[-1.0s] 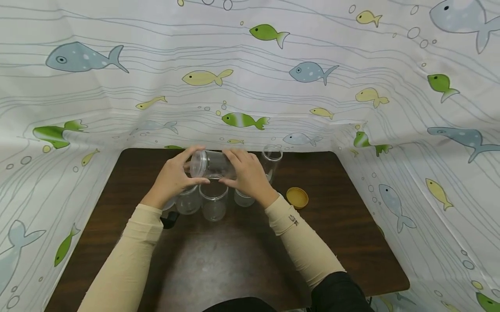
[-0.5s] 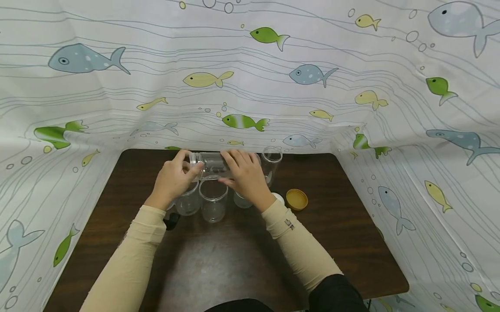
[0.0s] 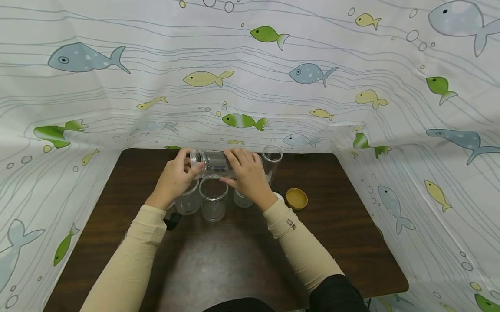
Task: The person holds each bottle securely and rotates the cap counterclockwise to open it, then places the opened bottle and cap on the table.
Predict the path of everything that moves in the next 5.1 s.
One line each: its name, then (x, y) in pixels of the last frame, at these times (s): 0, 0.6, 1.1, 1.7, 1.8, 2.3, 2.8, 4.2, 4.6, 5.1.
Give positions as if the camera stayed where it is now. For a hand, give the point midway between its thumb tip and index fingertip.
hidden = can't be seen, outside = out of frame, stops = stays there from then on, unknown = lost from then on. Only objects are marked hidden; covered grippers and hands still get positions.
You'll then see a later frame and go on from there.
tall clear plastic jar: (220, 165) (222, 162) (238, 153) (265, 143) (272, 141) (304, 146) (309, 160) (297, 169) stops
clear round plastic lid: (193, 163) (186, 160) (180, 156) (172, 154) (171, 154) (166, 155) (161, 156) (154, 166) (145, 180) (140, 189)
left hand: (196, 158) (185, 151) (177, 145) (167, 148) (165, 149) (159, 149) (153, 151) (146, 163) (136, 177) (131, 188)
right hand: (218, 166) (222, 162) (235, 154) (262, 144) (269, 142) (302, 140) (306, 156) (297, 167) stops

